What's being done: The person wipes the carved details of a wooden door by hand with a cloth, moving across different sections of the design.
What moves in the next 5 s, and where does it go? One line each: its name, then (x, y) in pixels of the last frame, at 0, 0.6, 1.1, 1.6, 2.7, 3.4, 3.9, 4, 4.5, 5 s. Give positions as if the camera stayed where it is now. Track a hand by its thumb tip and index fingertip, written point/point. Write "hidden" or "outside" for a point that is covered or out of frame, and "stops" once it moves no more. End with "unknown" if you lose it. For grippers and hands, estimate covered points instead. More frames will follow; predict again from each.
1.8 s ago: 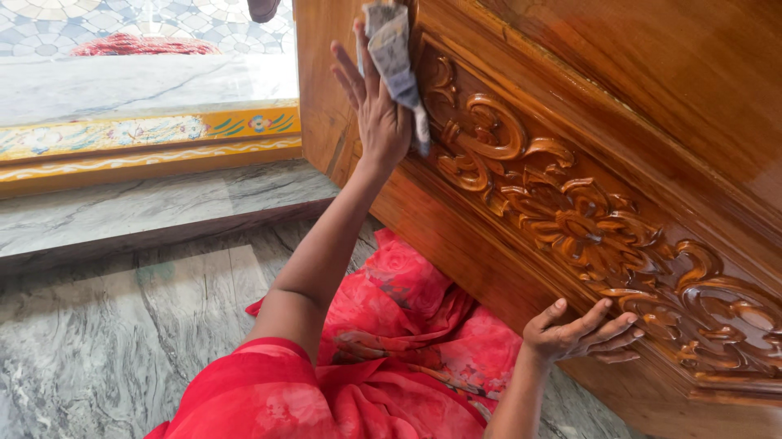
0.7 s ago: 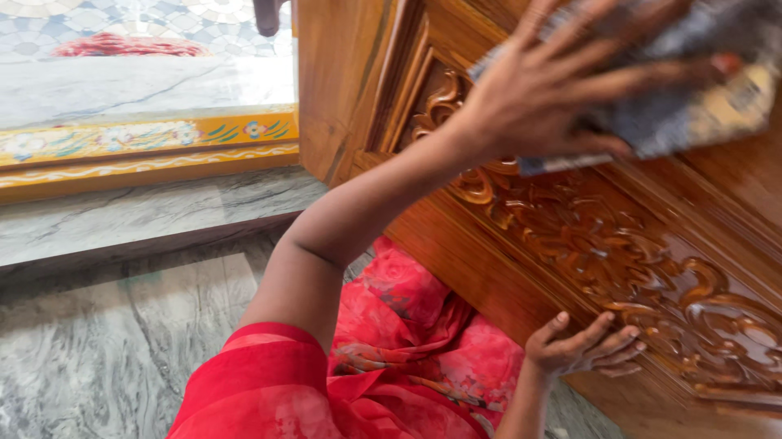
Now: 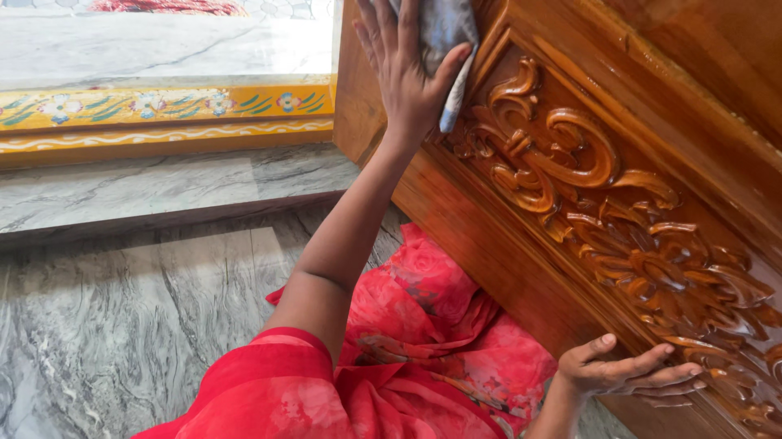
grey-blue patterned cloth: (447, 43) (396, 138) (489, 216) (539, 277) (667, 403) (517, 268) (666, 407) (675, 420) (540, 297) (621, 391)
left hand: (466, 48)/outside (418, 145)/(374, 119) (519, 230)/(471, 194) (538, 291)/(537, 253) (503, 281)/(496, 246) (491, 281)/(489, 245) (503, 279)/(498, 245) (502, 279)/(497, 245) (493, 292)/(494, 241) (498, 288)/(495, 241)
right hand: (614, 340)/(671, 346) (613, 339)/(670, 343) (610, 334)/(669, 340) (510, 315)/(543, 289) (648, 378)/(671, 384) (484, 275)/(498, 258) (660, 403)/(692, 412) (670, 414)/(699, 428) (500, 288)/(518, 273) (595, 370)/(629, 390)

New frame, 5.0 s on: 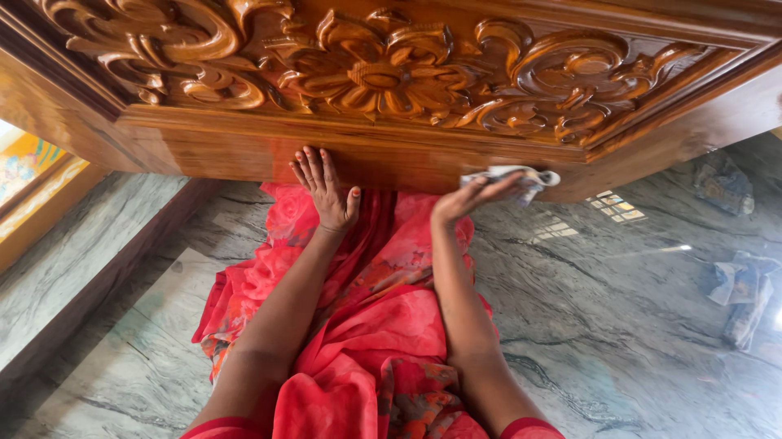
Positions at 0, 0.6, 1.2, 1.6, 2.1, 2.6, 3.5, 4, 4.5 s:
grey-blue patterned cloth: (513, 182) (589, 179) (408, 169) (463, 177) (395, 168) (394, 167) (257, 167) (389, 172) (278, 156)
left hand: (357, 187)/(319, 150) (360, 185)/(321, 153) (361, 188)/(328, 152) (400, 217)/(388, 185) (409, 213)/(379, 170) (416, 191)/(417, 163) (256, 163)/(212, 173) (417, 194)/(418, 165) (315, 154)/(251, 143)
right hand: (483, 183)/(520, 175) (560, 174)/(596, 177) (376, 186)/(384, 165) (421, 180)/(459, 166) (376, 190)/(380, 168) (438, 184)/(475, 164) (433, 173)/(481, 162) stops

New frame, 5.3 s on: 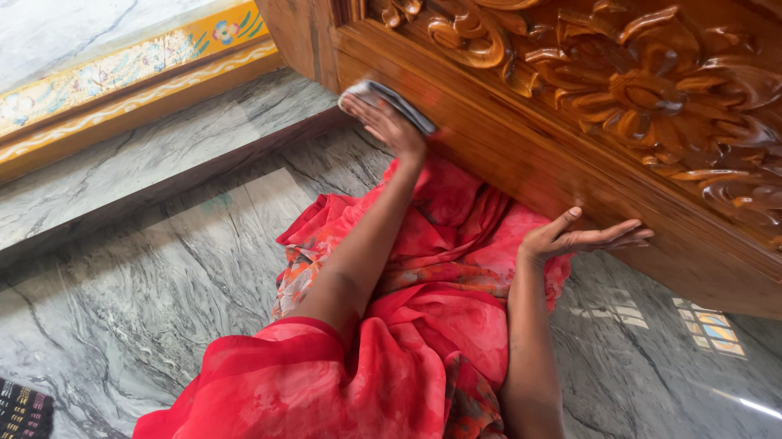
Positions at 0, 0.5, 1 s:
grey-blue patterned cloth: (386, 105) (523, 154) (533, 155)
left hand: (382, 103)/(347, 97) (545, 179)/(519, 133) (528, 177)/(532, 146)
right hand: (579, 208)/(641, 223) (478, 211)/(487, 182) (493, 209)/(534, 165)

